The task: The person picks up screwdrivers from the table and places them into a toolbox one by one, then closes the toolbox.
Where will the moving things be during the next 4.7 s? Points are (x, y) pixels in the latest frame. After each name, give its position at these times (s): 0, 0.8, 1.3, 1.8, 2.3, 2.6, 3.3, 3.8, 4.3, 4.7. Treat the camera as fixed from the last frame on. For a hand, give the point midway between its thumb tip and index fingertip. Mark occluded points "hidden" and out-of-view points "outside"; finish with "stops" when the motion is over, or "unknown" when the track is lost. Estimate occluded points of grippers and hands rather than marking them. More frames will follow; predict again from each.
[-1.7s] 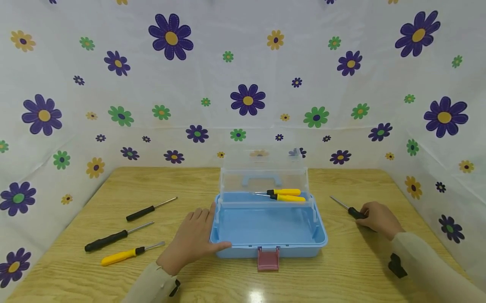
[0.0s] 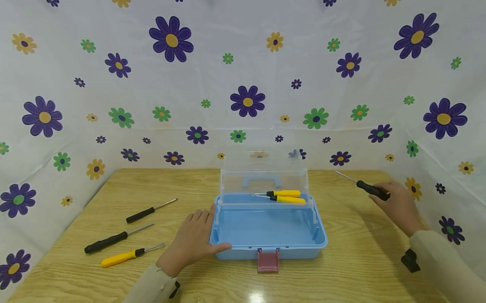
large black-handled screwdriver: (363, 185) (358, 171) (341, 170) (315, 173) (298, 177) (291, 179) (279, 182) (273, 182) (270, 182) (270, 185)
right hand: (356, 190) (351, 177) (337, 174) (314, 175) (298, 179) (291, 182) (280, 184) (275, 184) (272, 184) (270, 186)

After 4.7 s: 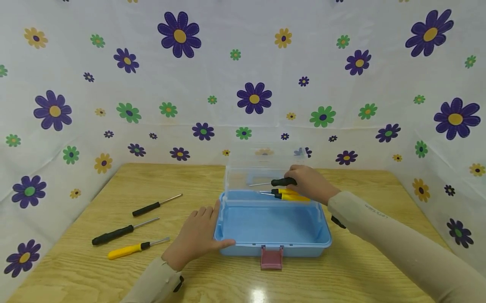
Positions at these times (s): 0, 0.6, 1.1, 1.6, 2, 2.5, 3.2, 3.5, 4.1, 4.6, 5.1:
right hand: (275, 184) (276, 185) (277, 185) (280, 183) (284, 179) (294, 171) (308, 196) (307, 207) (304, 214) (304, 217) (304, 219)

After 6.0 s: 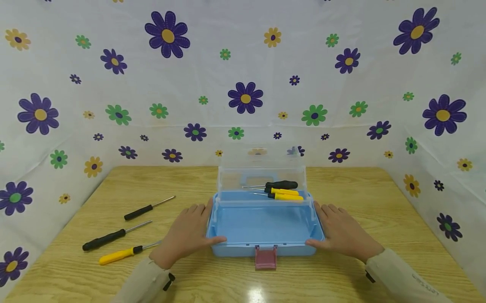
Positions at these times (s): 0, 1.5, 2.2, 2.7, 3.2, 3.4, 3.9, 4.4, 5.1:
left hand: (214, 214) (142, 184) (147, 195) (144, 200) (142, 206) (142, 208) stops

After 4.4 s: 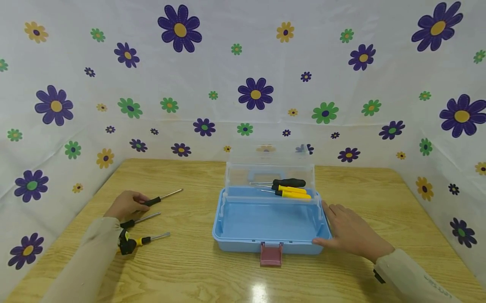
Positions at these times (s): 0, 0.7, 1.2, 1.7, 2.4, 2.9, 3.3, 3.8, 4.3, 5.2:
small black-handled screwdriver: (158, 199) (158, 199) (159, 197) (160, 196) (160, 197) (161, 194) (165, 188) (172, 181) (181, 178) (211, 175)
left hand: (149, 203) (147, 202) (148, 199) (150, 199) (150, 200) (151, 197) (155, 191) (160, 184) (167, 181) (194, 178)

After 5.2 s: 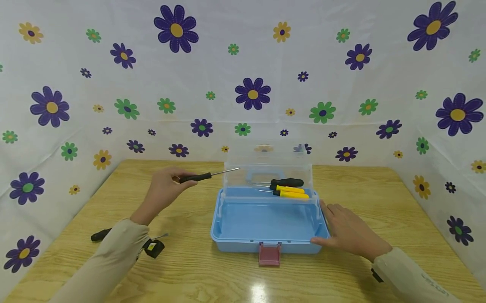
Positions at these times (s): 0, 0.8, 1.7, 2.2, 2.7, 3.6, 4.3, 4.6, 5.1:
small black-handled screwdriver: (209, 175) (233, 173) (249, 174) (254, 176) stops
left hand: (191, 178) (216, 174) (232, 174) (236, 176) (238, 177) (235, 181) (234, 178) (234, 178) (230, 177)

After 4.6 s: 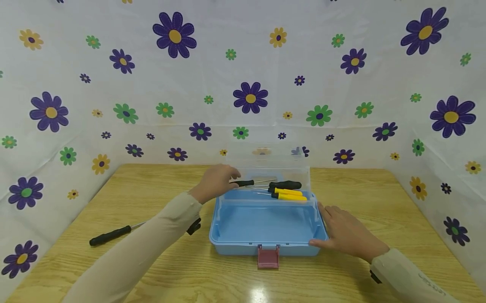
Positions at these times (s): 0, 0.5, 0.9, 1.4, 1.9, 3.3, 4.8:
left hand: (232, 181) (229, 180) (221, 180) (201, 184) (173, 187) (128, 212) (120, 229)

